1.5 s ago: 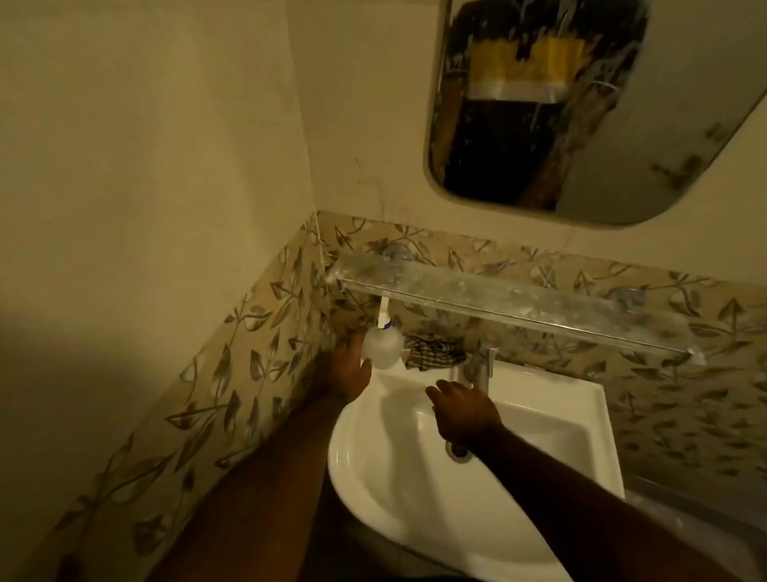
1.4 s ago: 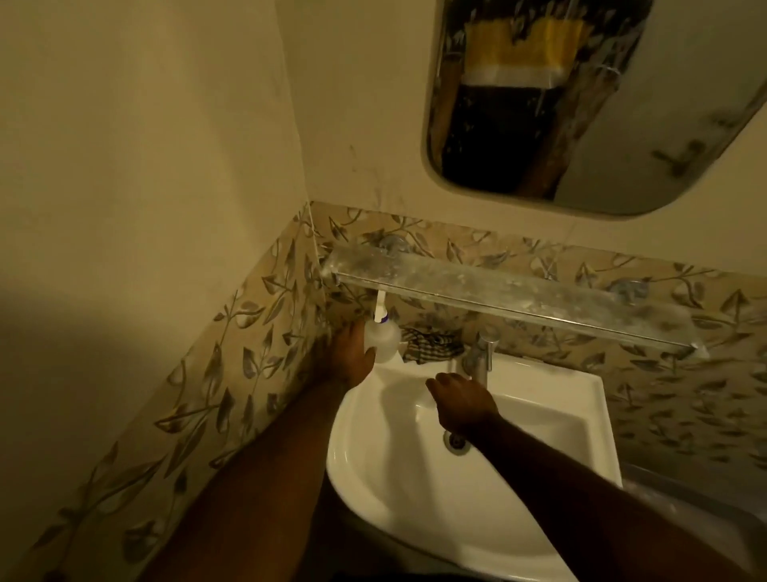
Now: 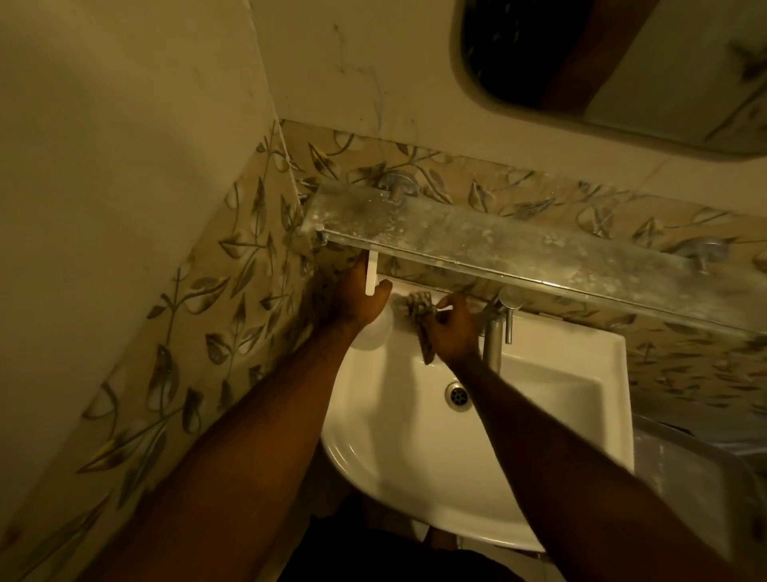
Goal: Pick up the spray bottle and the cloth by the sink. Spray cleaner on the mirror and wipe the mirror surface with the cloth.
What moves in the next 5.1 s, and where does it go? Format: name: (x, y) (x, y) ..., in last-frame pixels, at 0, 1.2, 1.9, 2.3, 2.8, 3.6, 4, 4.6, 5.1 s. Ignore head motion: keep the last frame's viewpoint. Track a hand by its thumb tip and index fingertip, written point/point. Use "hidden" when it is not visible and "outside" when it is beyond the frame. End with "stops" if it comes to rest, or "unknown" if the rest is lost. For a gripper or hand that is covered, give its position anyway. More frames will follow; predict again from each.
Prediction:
translucent white spray bottle: (374, 322) (507, 257) outside hidden outside (761, 214) (687, 272) (741, 355) outside
checkered cloth: (423, 317) (557, 299) outside hidden hidden outside outside outside outside
left hand: (390, 282)/(369, 252) (580, 48)/(553, 87) unknown
right hand: (424, 312)/(434, 308) (538, 293)/(516, 276) outside unknown

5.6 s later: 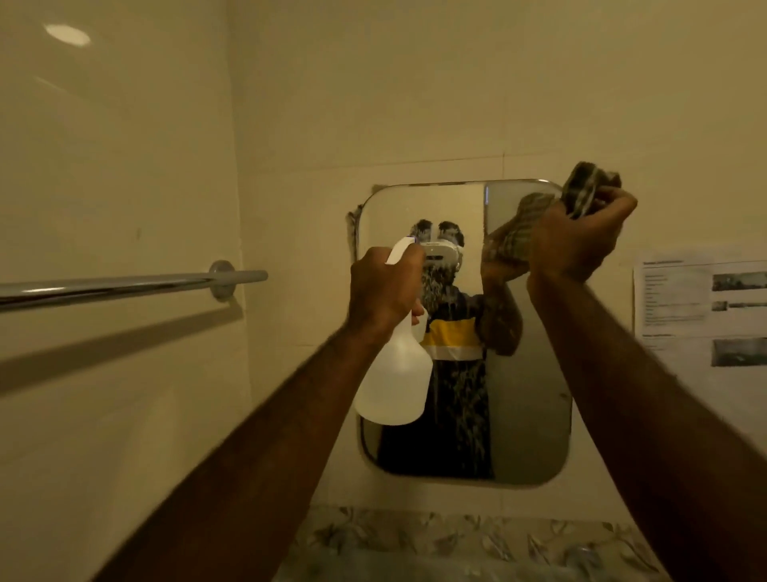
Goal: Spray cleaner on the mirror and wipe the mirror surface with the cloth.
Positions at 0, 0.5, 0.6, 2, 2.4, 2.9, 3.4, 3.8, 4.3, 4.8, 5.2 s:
translucent white spray bottle: (397, 359) (427, 345) (417, 345) (385, 364) (415, 369) (426, 376) (350, 382) (314, 387) (361, 406) (435, 419) (431, 445)
checkered cloth: (587, 190) (569, 178) (552, 172) (406, 231) (499, 234) (548, 236) (441, 244) (363, 260) (417, 298) (536, 296) (535, 312)
left hand: (412, 243)/(422, 269) (433, 242)/(444, 264) (419, 243)/(430, 263) (385, 262)/(395, 282) (420, 267)/(428, 289) (434, 272)/(438, 290) (359, 278)/(369, 298) (325, 284)/(333, 308) (369, 295)/(372, 311) (447, 310)/(452, 333) (442, 336)/(446, 353)
right hand: (561, 206)/(599, 193) (539, 187)/(580, 173) (522, 181)/(557, 170) (397, 260)/(391, 254) (499, 250)/(487, 244) (538, 253)/(543, 240) (426, 263)/(436, 250) (349, 278)/(355, 266) (401, 319)/(416, 316) (523, 312)/(525, 316) (536, 321)/(530, 320)

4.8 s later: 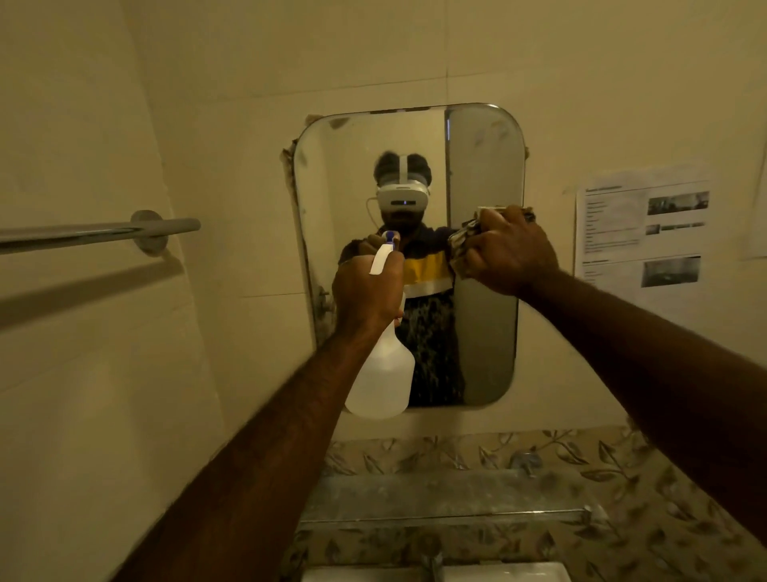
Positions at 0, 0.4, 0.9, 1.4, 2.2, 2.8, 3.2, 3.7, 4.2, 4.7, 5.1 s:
translucent white spray bottle: (383, 356) (381, 380) (296, 394) (280, 413) (404, 420) (411, 436) (340, 445) (275, 453) (301, 477) (382, 478) (431, 472)
checkered cloth: (481, 230) (481, 247) (370, 259) (335, 287) (463, 301) (486, 318) (435, 331) (339, 330) (354, 360) (446, 378) (493, 381)
left hand: (390, 250)/(397, 273) (387, 277)/(393, 294) (299, 290)/(309, 310) (283, 309)/(293, 330) (411, 314)/(417, 337) (423, 331)/(422, 348) (351, 340)/(354, 360) (286, 352)/(293, 375) (312, 375)/(318, 395) (391, 376)/(398, 401) (443, 370)/(450, 394)
right hand: (467, 247)/(472, 251) (481, 255)/(477, 255) (361, 272)/(365, 263) (315, 334)/(306, 311) (453, 353)/(451, 333) (482, 337)/(488, 330) (428, 345)/(434, 339) (319, 352)/(338, 334) (340, 406)/(329, 388) (447, 426)/(435, 417) (499, 419)/(480, 405)

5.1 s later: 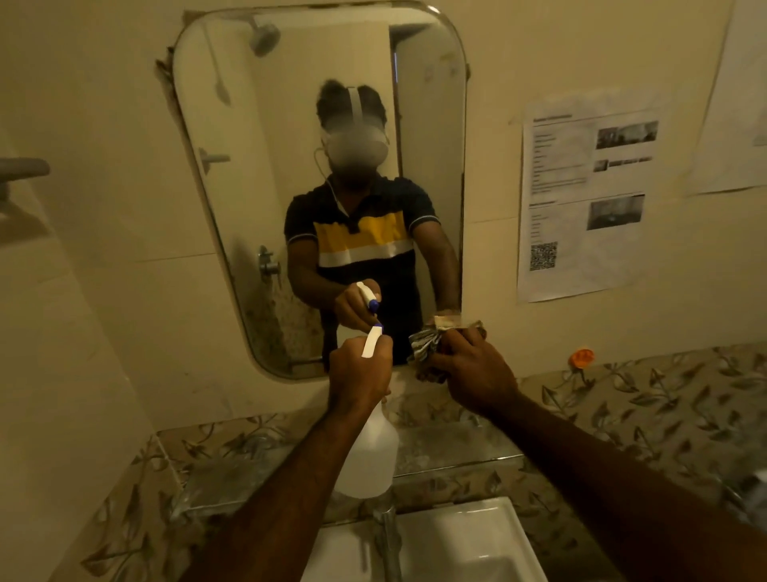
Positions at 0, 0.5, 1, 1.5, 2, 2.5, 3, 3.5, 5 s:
translucent white spray bottle: (372, 439) (372, 398) (337, 335) (274, 322) (169, 312) (165, 387) (253, 438) (301, 425) (264, 402)
checkered cloth: (440, 337) (443, 303) (450, 173) (431, 60) (226, 11) (225, 247) (337, 350) (417, 330) (392, 303)
left hand: (383, 331)/(391, 356) (385, 282)/(393, 308) (347, 206)/(348, 232) (271, 182)/(280, 206) (143, 171)/(169, 202) (147, 257)/(167, 281) (256, 321)/(266, 344) (305, 314)/(316, 337) (256, 282)/(264, 301)
right hand: (445, 376)/(426, 363) (445, 312)/(460, 296) (429, 168)/(473, 158) (396, 74)/(428, 45) (207, 53)/(208, 25) (209, 294)/(195, 265) (342, 407)/(326, 397) (420, 367)/(405, 356) (396, 332)/(364, 316)

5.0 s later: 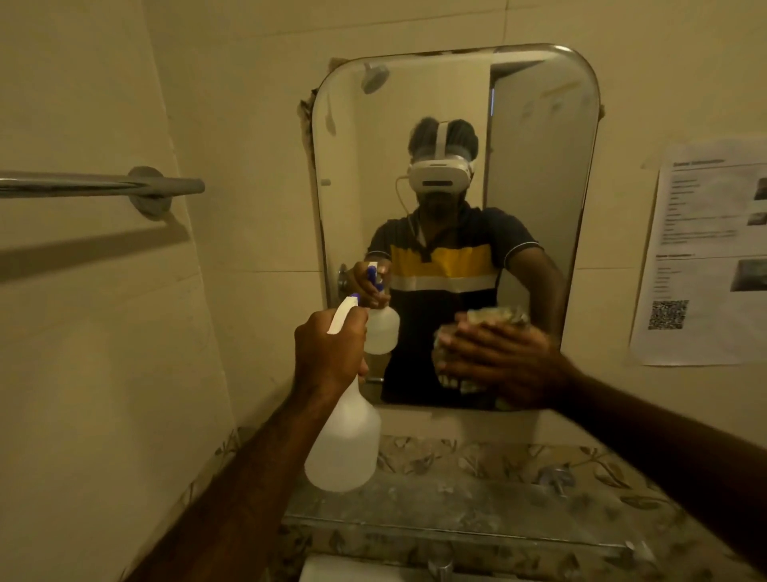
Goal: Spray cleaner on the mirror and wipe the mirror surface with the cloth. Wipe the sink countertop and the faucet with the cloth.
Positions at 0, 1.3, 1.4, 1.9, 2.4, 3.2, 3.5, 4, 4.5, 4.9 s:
translucent white spray bottle: (346, 425) (296, 392) (295, 396) (305, 376) (364, 402) outside outside outside outside outside
checkered cloth: (479, 342) (379, 118) (353, 199) (347, 200) (532, 231) (448, 463) (428, 541) outside (392, 558) (382, 579)
left hand: (355, 305)/(357, 323) (300, 283)/(311, 300) (300, 291)/(312, 310) (311, 267)/(321, 287) (378, 282)/(384, 301) (360, 508)/(366, 536) (336, 577)/outside outside outside outside
right hand: (480, 374)/(449, 351) (344, 158)/(340, 112) (335, 233)/(316, 192) (338, 239)/(313, 201) (496, 255)/(507, 206) (446, 470)/(441, 440) (448, 519)/(438, 508) outside (388, 578)/(397, 566) outside

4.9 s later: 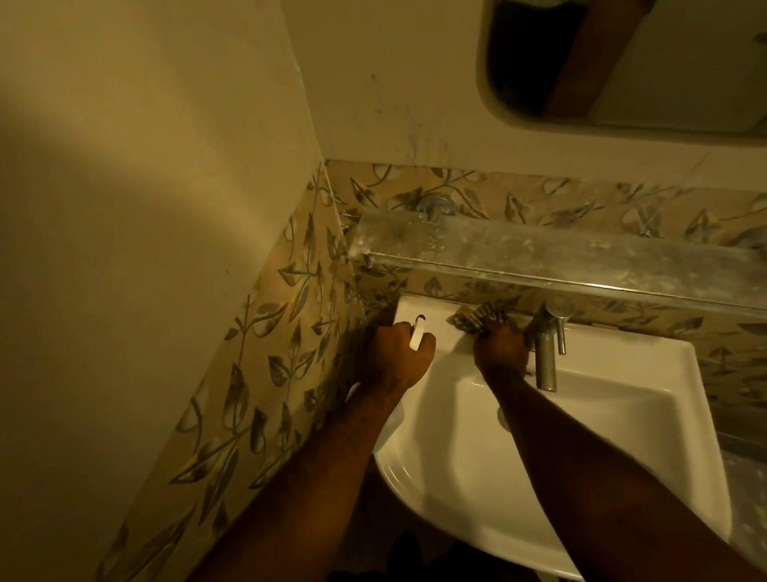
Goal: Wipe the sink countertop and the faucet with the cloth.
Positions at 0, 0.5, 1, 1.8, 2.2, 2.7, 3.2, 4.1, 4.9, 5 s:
translucent white spray bottle: (392, 416) (373, 422) (351, 463) (347, 549) outside outside outside (608, 579) (612, 478) (605, 478)
checkered cloth: (478, 319) (439, 306) (413, 301) (376, 407) (386, 447) (433, 486) (545, 534) (699, 499) (678, 362) (657, 350)
left hand: (424, 333)/(415, 350) (397, 328)/(392, 341) (367, 367)/(365, 383) (362, 438)/(363, 454) (370, 475)/(369, 496) (414, 517)/(410, 528) (515, 552)/(507, 563) (683, 507)/(662, 525) (652, 409)/(643, 430) (639, 410)/(629, 431)
right hand: (483, 332)/(485, 331) (436, 320)/(436, 313) (403, 317)/(404, 313) (362, 431)/(363, 425) (380, 489)/(375, 457) (440, 548)/(430, 515) outside/(526, 566) (692, 520)/(702, 507) (670, 373)/(675, 368) (648, 365)/(656, 357)

